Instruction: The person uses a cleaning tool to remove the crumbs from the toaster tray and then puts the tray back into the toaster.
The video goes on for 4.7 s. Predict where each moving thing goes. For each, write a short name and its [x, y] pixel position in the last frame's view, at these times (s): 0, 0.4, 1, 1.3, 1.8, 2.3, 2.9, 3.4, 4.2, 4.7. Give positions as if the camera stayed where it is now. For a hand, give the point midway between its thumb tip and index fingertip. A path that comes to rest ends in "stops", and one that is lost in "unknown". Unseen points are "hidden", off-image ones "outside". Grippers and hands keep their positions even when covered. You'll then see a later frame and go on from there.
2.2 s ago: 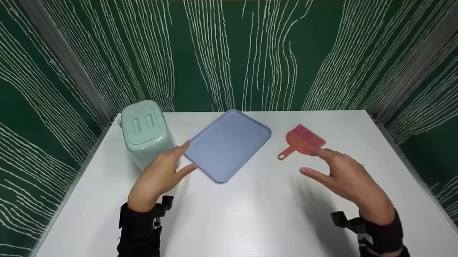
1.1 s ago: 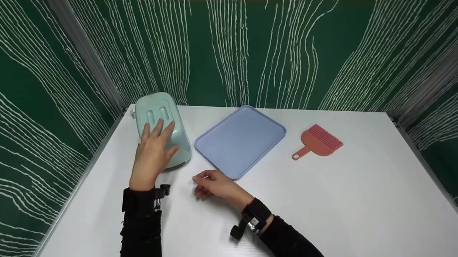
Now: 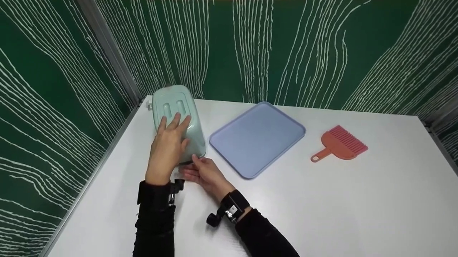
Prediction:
right hand: [198, 157] [197, 159] [196, 160] [196, 160] [197, 160] [197, 161] [199, 164] [202, 165] [199, 169] [198, 170]

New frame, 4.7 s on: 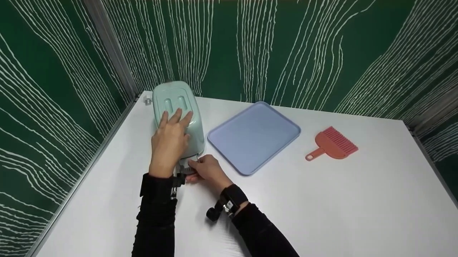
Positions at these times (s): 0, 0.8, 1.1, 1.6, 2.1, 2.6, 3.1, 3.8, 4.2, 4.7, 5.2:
metal toaster crumb tray: [186, 166] [188, 167] [189, 169] [191, 171] [193, 173] [195, 175] [197, 178] [198, 180] [201, 182] [210, 180] [226, 163]
right hand: [197, 166] [200, 169] [202, 172] [205, 176] [207, 181] [210, 184] [212, 188] [215, 192] [219, 196] [228, 195] [241, 179]

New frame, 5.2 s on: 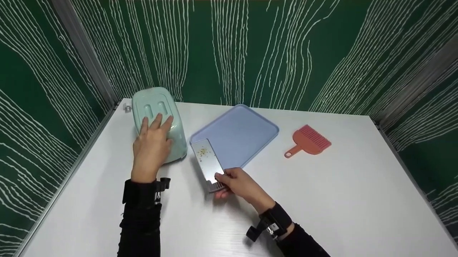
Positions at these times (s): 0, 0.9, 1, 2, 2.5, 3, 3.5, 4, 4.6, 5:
metal toaster crumb tray: [209, 164] [232, 145] [232, 144] [239, 139] [238, 142] [238, 143] [236, 141] [230, 137] stops
left hand: [179, 127] [210, 124] [216, 126] [249, 147] [249, 145] [249, 148] [247, 148] [240, 143] stops
right hand: [224, 179] [244, 159] [246, 157] [249, 154] [246, 156] [246, 155] [246, 157] [266, 148] [296, 143] [306, 145]

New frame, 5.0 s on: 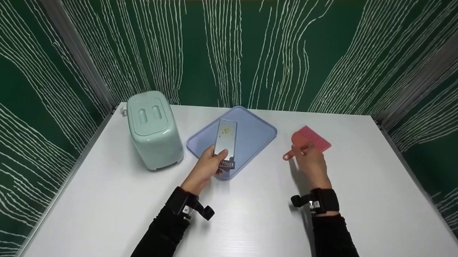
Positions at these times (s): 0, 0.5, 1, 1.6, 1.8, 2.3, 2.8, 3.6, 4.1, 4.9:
metal toaster crumb tray: [225, 143] [225, 143] [225, 144] [225, 144] [226, 145] [224, 144] [226, 143] [221, 151] [220, 153] [212, 154]
orange hand brush with pink bristles: [309, 141] [309, 141] [300, 139] [303, 145] [306, 143] [305, 137] [287, 127] [248, 135] [243, 136] [233, 137]
left hand: [236, 148] [235, 148] [235, 148] [235, 147] [235, 148] [233, 147] [232, 145] [230, 148] [231, 152] [226, 147]
right hand: [304, 147] [302, 155] [313, 159] [319, 160] [319, 158] [321, 151] [309, 143] [275, 148] [270, 150] [260, 150]

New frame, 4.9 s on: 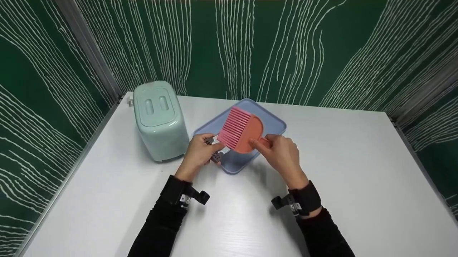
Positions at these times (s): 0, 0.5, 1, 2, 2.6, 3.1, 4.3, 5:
metal toaster crumb tray: [220, 148] [219, 147] [218, 140] [225, 136] [229, 133] [230, 132] [226, 130] [230, 129]
orange hand brush with pink bristles: [243, 131] [241, 129] [244, 129] [252, 126] [260, 123] [269, 120] [253, 129] [259, 126]
right hand: [269, 145] [267, 143] [269, 142] [275, 140] [282, 138] [288, 135] [279, 142] [282, 140]

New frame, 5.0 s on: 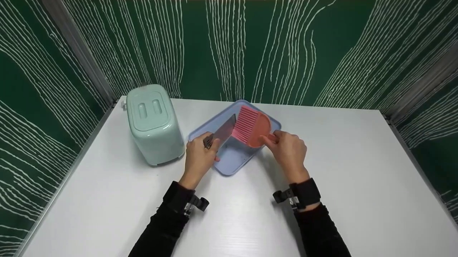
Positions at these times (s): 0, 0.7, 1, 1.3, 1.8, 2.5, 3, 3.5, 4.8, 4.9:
orange hand brush with pink bristles: [253, 128] [258, 127] [260, 125] [261, 122] [247, 138] [236, 151] [234, 159] [240, 155] [252, 142] [252, 142]
left hand: [227, 143] [230, 142] [229, 142] [225, 142] [222, 141] [224, 136] [223, 136] [228, 133] [231, 135] [231, 136]
right hand: [276, 140] [280, 139] [282, 139] [284, 138] [277, 147] [263, 158] [265, 162] [264, 160] [279, 150] [279, 150]

